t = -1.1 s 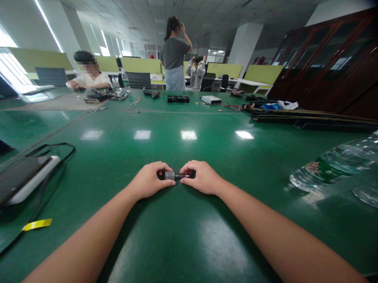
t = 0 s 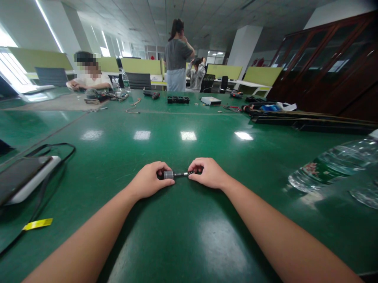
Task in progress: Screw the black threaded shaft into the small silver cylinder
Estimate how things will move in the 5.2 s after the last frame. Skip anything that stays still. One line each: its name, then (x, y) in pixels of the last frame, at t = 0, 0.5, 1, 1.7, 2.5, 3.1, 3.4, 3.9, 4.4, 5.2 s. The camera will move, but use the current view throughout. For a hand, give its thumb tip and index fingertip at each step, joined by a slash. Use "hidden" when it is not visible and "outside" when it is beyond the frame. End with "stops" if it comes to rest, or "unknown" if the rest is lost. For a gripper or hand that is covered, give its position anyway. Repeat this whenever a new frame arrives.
right hand: (191, 177)/(189, 174) (185, 182)/(178, 171) (185, 180)/(177, 172) (181, 183)/(177, 178) (183, 182)/(180, 179) (184, 182)/(182, 179) (186, 181)/(184, 178) (188, 180)/(186, 178) (192, 177)/(190, 175) (188, 182)/(180, 170)

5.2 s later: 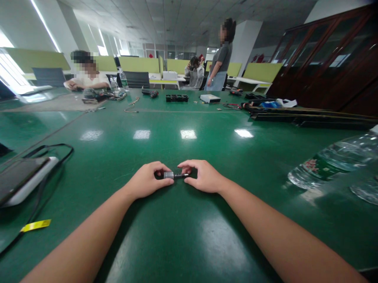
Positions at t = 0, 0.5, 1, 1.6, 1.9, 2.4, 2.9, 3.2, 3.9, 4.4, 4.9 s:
right hand: (187, 181)/(178, 169) (185, 178)/(177, 170) (185, 180)/(176, 172) (180, 183)/(174, 179) (180, 183)/(175, 179) (182, 183)/(177, 179) (184, 182)/(180, 179) (186, 181)/(181, 179) (192, 178)/(190, 176) (191, 176)/(181, 169) (188, 179)/(179, 168)

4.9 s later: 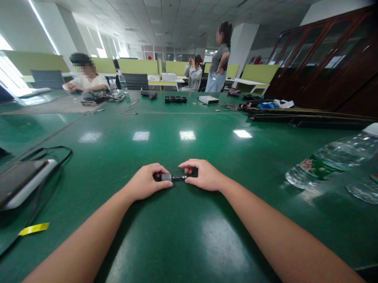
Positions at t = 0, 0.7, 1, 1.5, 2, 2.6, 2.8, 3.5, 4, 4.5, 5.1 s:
right hand: (187, 180)/(178, 169) (185, 181)/(177, 171) (185, 182)/(177, 172) (184, 181)/(177, 172) (178, 186)/(173, 180) (181, 184)/(176, 181) (183, 184)/(177, 181) (185, 184)/(183, 181) (192, 179)/(190, 177) (186, 180)/(178, 169) (186, 182)/(178, 172)

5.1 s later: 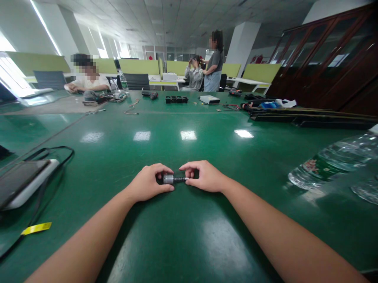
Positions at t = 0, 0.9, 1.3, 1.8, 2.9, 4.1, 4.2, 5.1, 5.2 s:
right hand: (187, 182)/(179, 172) (179, 186)/(176, 181) (179, 185)/(176, 182) (181, 185)/(178, 182) (182, 185)/(180, 183) (186, 185)/(184, 182) (186, 185)/(184, 182) (189, 183)/(188, 180) (191, 182)/(189, 179)

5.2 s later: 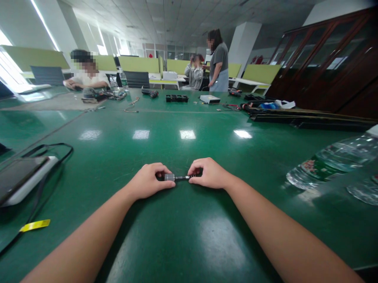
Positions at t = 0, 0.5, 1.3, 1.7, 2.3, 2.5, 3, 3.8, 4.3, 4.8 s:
right hand: (191, 180)/(190, 178) (190, 181)/(189, 178) (188, 182)/(178, 172) (184, 182)/(177, 175) (180, 183)/(176, 179) (179, 183)/(175, 179) (180, 183)/(176, 180) (180, 183)/(180, 180) (181, 183)/(180, 180) (185, 183)/(180, 180)

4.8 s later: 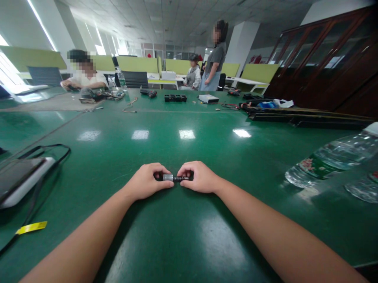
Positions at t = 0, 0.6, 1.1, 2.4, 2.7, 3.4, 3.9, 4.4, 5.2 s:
right hand: (183, 184)/(178, 180) (180, 183)/(178, 180) (178, 182)/(178, 180) (183, 179)/(182, 176) (182, 183)/(174, 173) (179, 182)/(174, 178) (178, 182)/(175, 179) (180, 182)/(176, 179) (188, 177)/(188, 175)

